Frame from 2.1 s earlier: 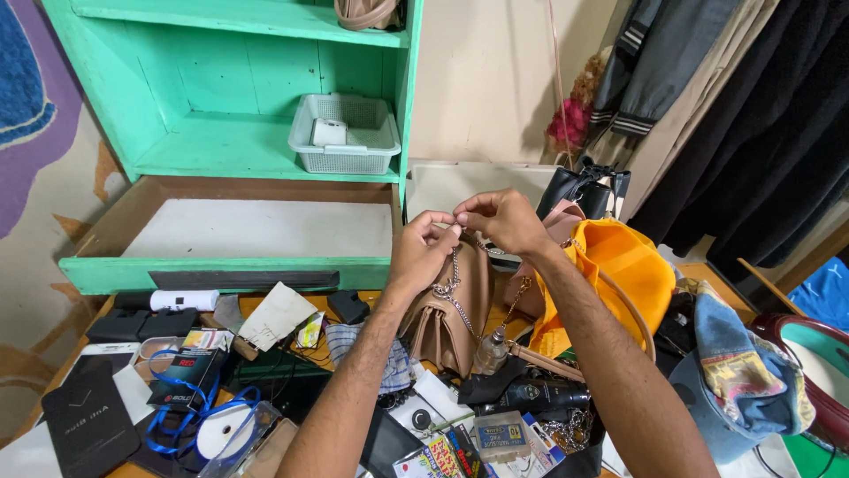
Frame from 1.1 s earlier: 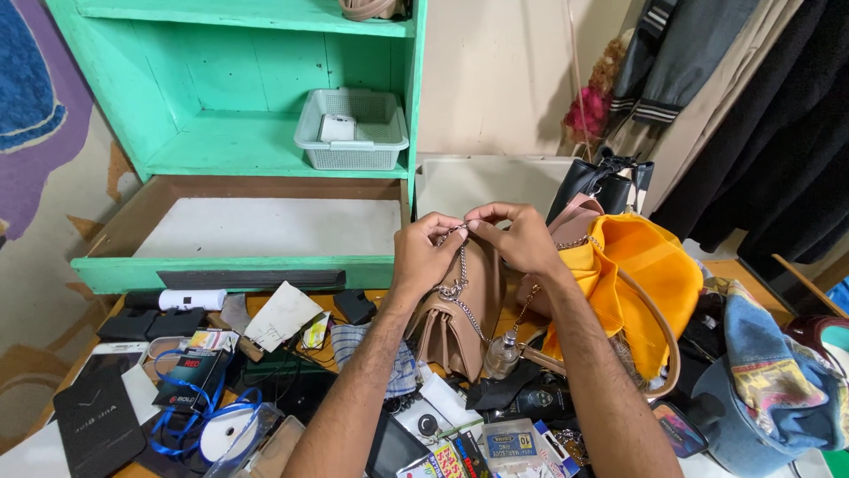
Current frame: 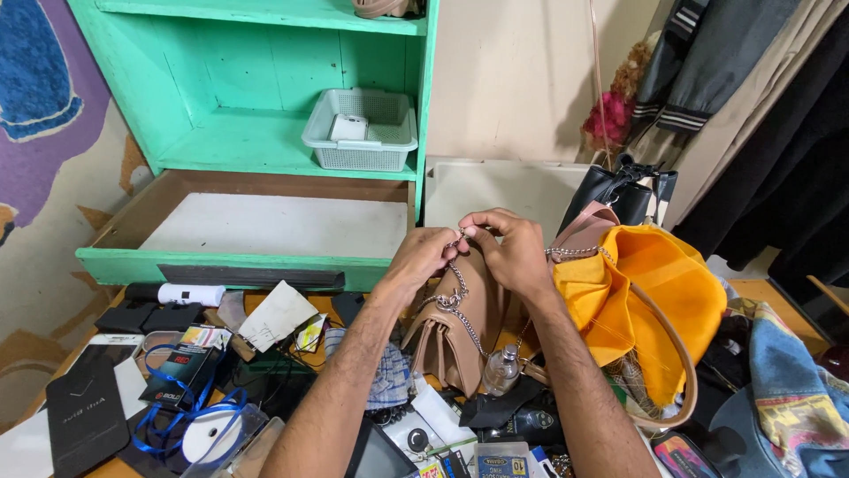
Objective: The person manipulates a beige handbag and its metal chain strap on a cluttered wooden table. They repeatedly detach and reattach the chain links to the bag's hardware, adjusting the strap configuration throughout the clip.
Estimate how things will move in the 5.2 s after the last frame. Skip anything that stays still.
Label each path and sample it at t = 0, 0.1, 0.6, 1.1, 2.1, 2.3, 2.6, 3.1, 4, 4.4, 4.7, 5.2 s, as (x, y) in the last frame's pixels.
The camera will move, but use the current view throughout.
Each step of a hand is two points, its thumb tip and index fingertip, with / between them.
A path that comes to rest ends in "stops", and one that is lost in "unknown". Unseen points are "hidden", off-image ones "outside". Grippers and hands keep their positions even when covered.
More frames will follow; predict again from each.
left hand: (461, 234)/(467, 248) (462, 235)/(466, 247) (462, 241)/(469, 245) (468, 235)/(464, 235) (462, 233)/(461, 248) (467, 225)/(465, 239) (477, 236)/(475, 212) (471, 245)/(475, 218) (468, 241)/(469, 235) (467, 238)/(473, 222) (475, 236)/(478, 202) (468, 232)/(477, 213)
right hand: (466, 228)/(462, 224) (468, 228)/(463, 222) (472, 230)/(461, 214) (478, 224)/(472, 223) (482, 245)/(476, 238) (471, 244)/(464, 225) (482, 230)/(475, 228) (475, 234)/(470, 237) (481, 228)/(477, 239) (481, 228)/(479, 227) (480, 215)/(475, 213) (478, 222)/(478, 218)

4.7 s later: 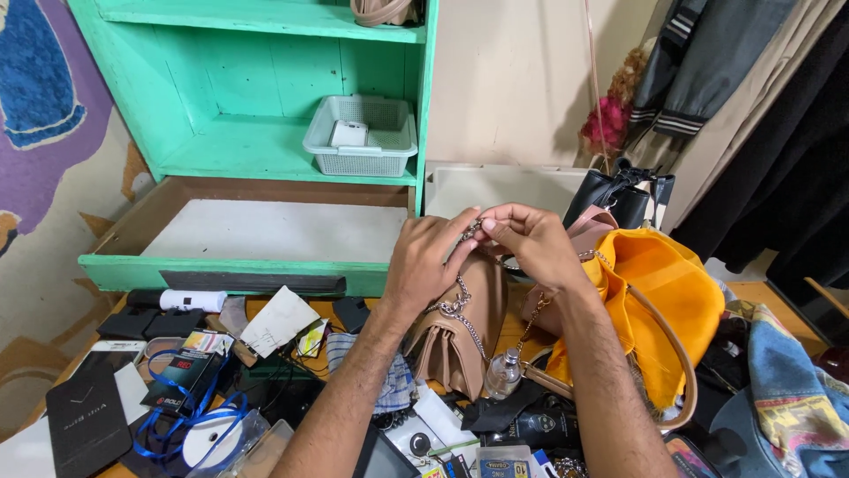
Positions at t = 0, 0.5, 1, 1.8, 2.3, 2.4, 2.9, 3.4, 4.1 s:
metal chain strap with beige leather section: (688, 366) (689, 367) (685, 364) (680, 358) (675, 353) (676, 353) (679, 359) (670, 354) (683, 358)
left hand: (475, 242)/(478, 208) (469, 238)/(477, 219) (469, 241)/(471, 221) (473, 239)/(470, 225) (474, 243)/(473, 229) (473, 245)/(472, 228) (470, 243)/(473, 235) (478, 246)/(477, 238) (476, 242)/(488, 227)
right hand: (480, 221)/(475, 219) (478, 227)/(478, 223) (474, 230)/(476, 219) (475, 232)/(478, 228) (473, 239)/(482, 232) (473, 240)/(482, 231) (483, 246)/(484, 237) (484, 235)/(490, 232) (483, 233)/(481, 229)

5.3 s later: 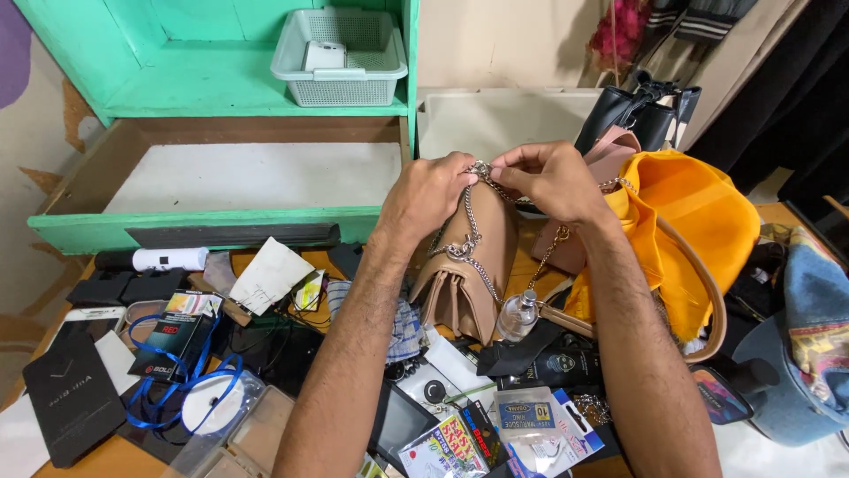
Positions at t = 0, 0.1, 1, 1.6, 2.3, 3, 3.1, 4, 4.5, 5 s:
beige leather handbag: (467, 263) (467, 262) (467, 261) (464, 261) (464, 257) (486, 294) (487, 291) (478, 283) (491, 265) (485, 280)
metal chain strap with beige leather section: (715, 295) (714, 294) (716, 293) (717, 289) (599, 333) (626, 343) (636, 346) (620, 221) (576, 147) (569, 86)
left hand: (466, 177)/(473, 164) (466, 177)/(473, 167) (465, 173)/(464, 177) (483, 181)/(477, 162) (470, 174)/(476, 159) (521, 261)/(514, 238) (515, 278)/(507, 255) (571, 248)/(598, 179) (547, 134)/(561, 132) (564, 175)/(552, 132)
right hand: (494, 178)/(491, 169) (492, 175)/(489, 169) (492, 176)/(487, 165) (495, 178)/(490, 171) (550, 178)/(553, 171) (619, 262)/(614, 255) (595, 315)/(594, 307) (591, 215)/(613, 209) (609, 143)/(588, 123) (596, 76)/(598, 65)

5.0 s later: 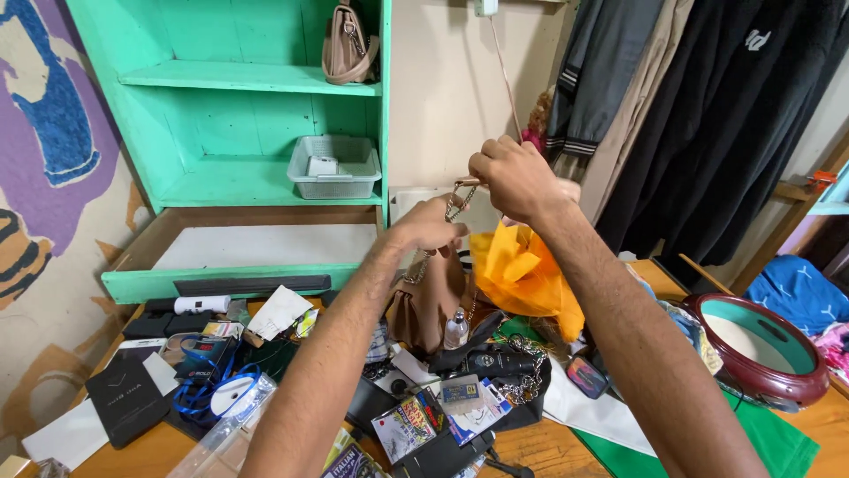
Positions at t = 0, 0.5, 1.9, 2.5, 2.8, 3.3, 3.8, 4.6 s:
metal chain strap with beige leather section: (467, 186) (464, 185) (488, 239) (497, 287) (471, 304) (459, 288) (526, 315) (536, 372)
left hand: (466, 230)/(462, 210) (447, 202)/(443, 189) (425, 201)/(437, 233) (406, 146)/(419, 164) (423, 151)/(428, 170) (454, 155)/(456, 160) (476, 214)/(475, 218) (494, 301)/(492, 296)
right hand: (483, 181)/(482, 176) (478, 194)/(474, 191) (456, 169)/(457, 171) (424, 205)/(420, 198) (431, 184)/(429, 175) (458, 147)/(454, 143) (478, 190)/(473, 180) (496, 264)/(497, 266)

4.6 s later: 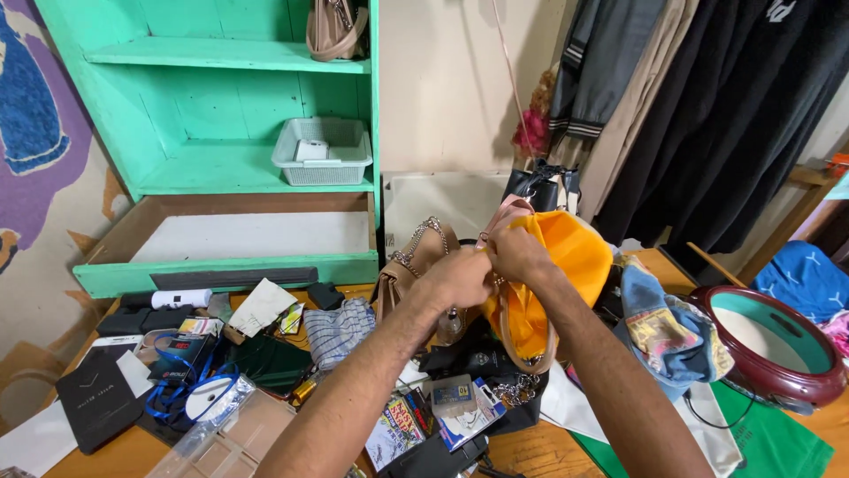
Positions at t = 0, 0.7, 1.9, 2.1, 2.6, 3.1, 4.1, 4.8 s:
metal chain strap with beige leather section: (531, 368) (510, 372) (493, 369) (493, 370) (491, 363) (482, 355) (548, 355) (571, 333)
left hand: (487, 294)/(486, 288) (421, 226)/(427, 226) (422, 224)/(428, 215) (424, 226)/(427, 218) (414, 212)/(419, 203) (416, 185)/(420, 176) (450, 216)/(459, 211) (444, 224)/(449, 217)
right hand: (491, 253)/(492, 255) (435, 219)/(428, 216) (432, 224)/(430, 217) (432, 225)/(430, 218) (436, 221)/(433, 214) (429, 218)/(425, 205) (483, 280)/(488, 281) (502, 258)/(509, 259)

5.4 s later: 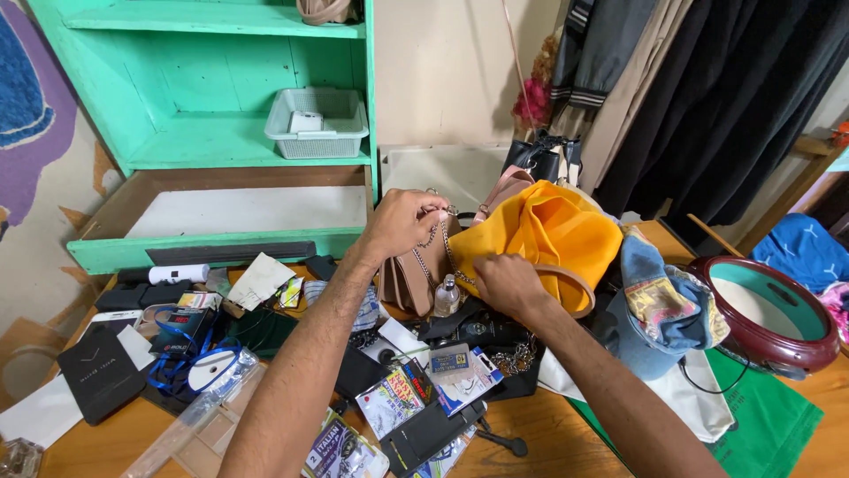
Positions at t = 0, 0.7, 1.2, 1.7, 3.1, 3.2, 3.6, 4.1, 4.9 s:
beige leather handbag: (414, 268) (414, 270) (416, 269) (420, 274) (429, 279) (429, 278) (427, 279) (424, 269) (419, 271)
metal chain strap with beige leather section: (577, 281) (575, 282) (551, 323) (524, 318) (517, 317) (515, 315) (514, 317) (550, 279) (531, 278)
left hand: (444, 218)/(447, 209) (440, 206)/(445, 199) (451, 201)/(456, 193) (473, 192)/(474, 184) (466, 185)/(463, 180) (466, 184)/(463, 178) (464, 181)/(463, 176) (447, 161)/(445, 152) (453, 178)/(454, 168)
right hand: (480, 280)/(483, 278) (463, 287)/(459, 284) (493, 211)/(486, 205) (482, 201)/(481, 193) (448, 278)/(455, 269) (453, 265)/(460, 258) (464, 255)/(470, 259) (489, 230)/(494, 229) (481, 177)/(473, 162)

